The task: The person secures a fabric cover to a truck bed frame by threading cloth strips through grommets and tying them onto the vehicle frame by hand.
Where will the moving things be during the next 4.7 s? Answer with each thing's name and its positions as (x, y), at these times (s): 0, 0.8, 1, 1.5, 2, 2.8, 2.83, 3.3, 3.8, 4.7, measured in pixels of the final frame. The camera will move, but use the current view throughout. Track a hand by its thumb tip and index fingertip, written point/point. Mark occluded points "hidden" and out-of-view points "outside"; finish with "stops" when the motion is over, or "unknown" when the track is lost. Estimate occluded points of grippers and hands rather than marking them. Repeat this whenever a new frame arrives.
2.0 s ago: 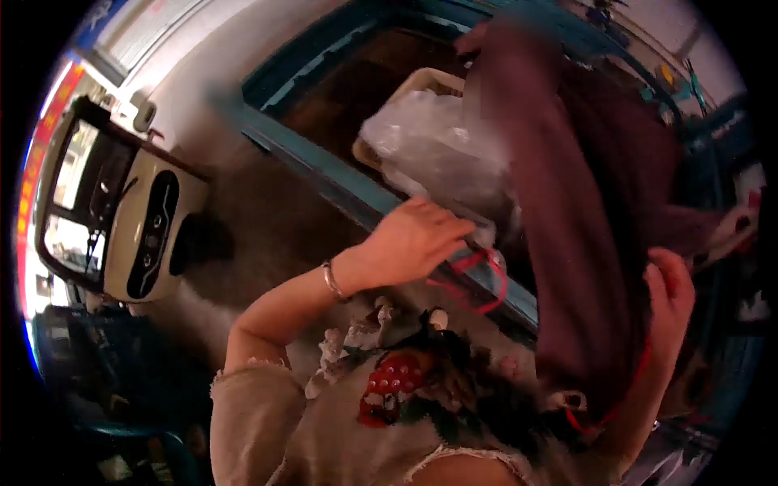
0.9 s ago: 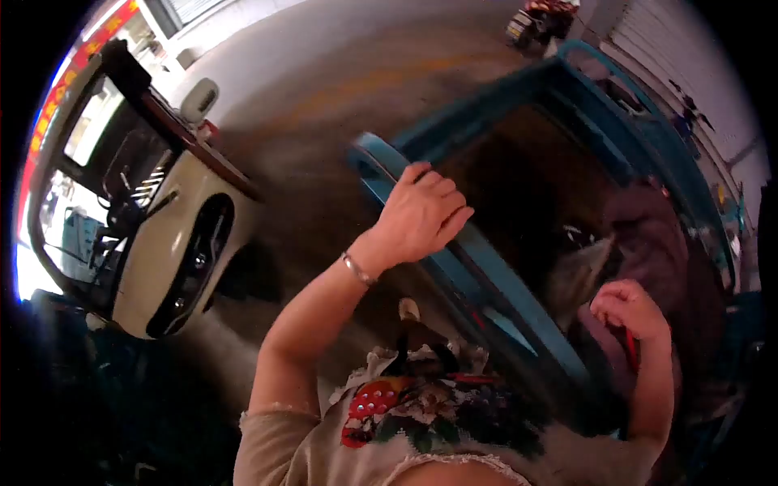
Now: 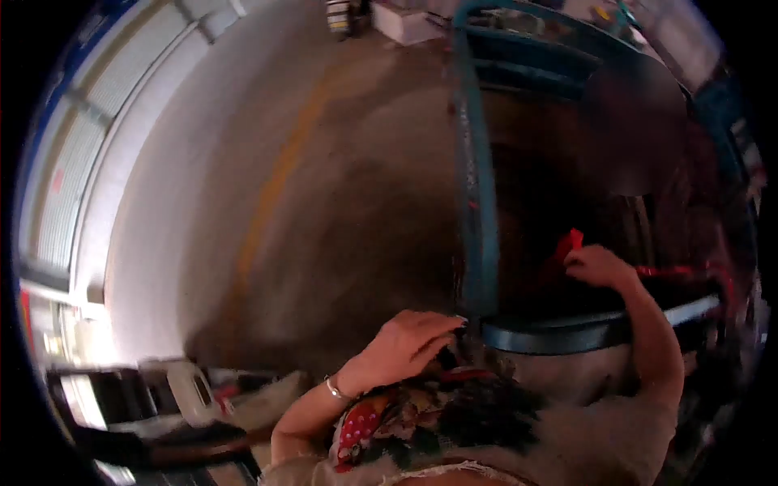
maroon fabric cover with grommets: (663, 158) (663, 158) (663, 158) (663, 158) (663, 158) (663, 158) (663, 158) (663, 158) (663, 158) (665, 179)
red cloth strip: (571, 245) (581, 198) (522, 121) (484, 73) (490, 65) (501, 74) (503, 75) (544, 54) (640, 56) (692, 118)
left hand: (448, 345)/(464, 322) (308, 199)/(314, 197) (294, 172)/(298, 175) (303, 80)/(305, 83) (372, 53)/(374, 57) (474, 26)/(476, 30) (478, 28)/(479, 32) (510, 37)/(511, 41) (547, 36)/(546, 38) (593, 68)/(594, 71)
right hand: (573, 269)/(571, 261) (526, 140)/(525, 148) (477, 80)/(485, 90) (474, 68)/(480, 77) (481, 59)/(481, 69) (487, 66)/(489, 76) (487, 67)/(489, 76) (575, 65)/(573, 71) (653, 59)/(657, 64) (686, 113)/(688, 117)

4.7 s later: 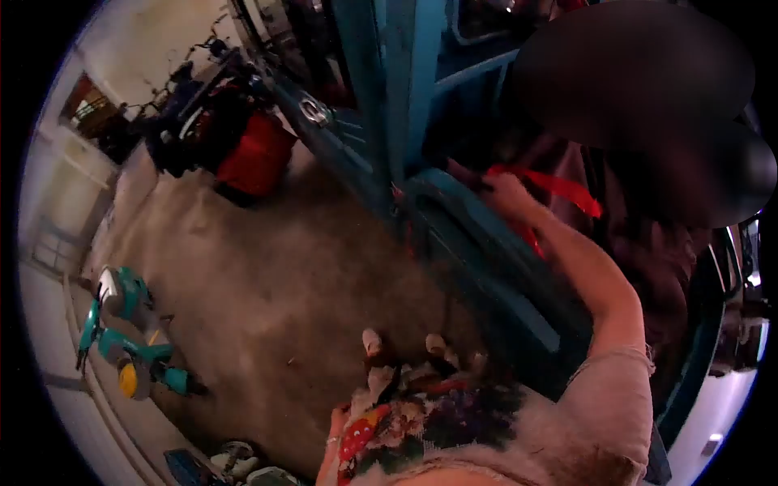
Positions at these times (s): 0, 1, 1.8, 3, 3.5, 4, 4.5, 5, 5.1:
maroon fabric cover with grommets: (620, 231) (639, 289) (564, 185) (537, 198) (512, 184) (539, 194) (596, 199) (634, 203) (639, 209)
red cloth strip: (547, 183) (678, 454) (615, 354) (635, 320) (623, 307) (609, 275) (519, 157) (527, 115) (535, 112)
left hand: (350, 405)/(349, 399) (517, 216)/(526, 192) (363, 143)/(367, 136) (260, 126)/(259, 115) (286, 135)/(291, 114) (353, 165)/(357, 167) (405, 177)/(420, 157) (448, 199)/(461, 186) (454, 198)/(464, 187)

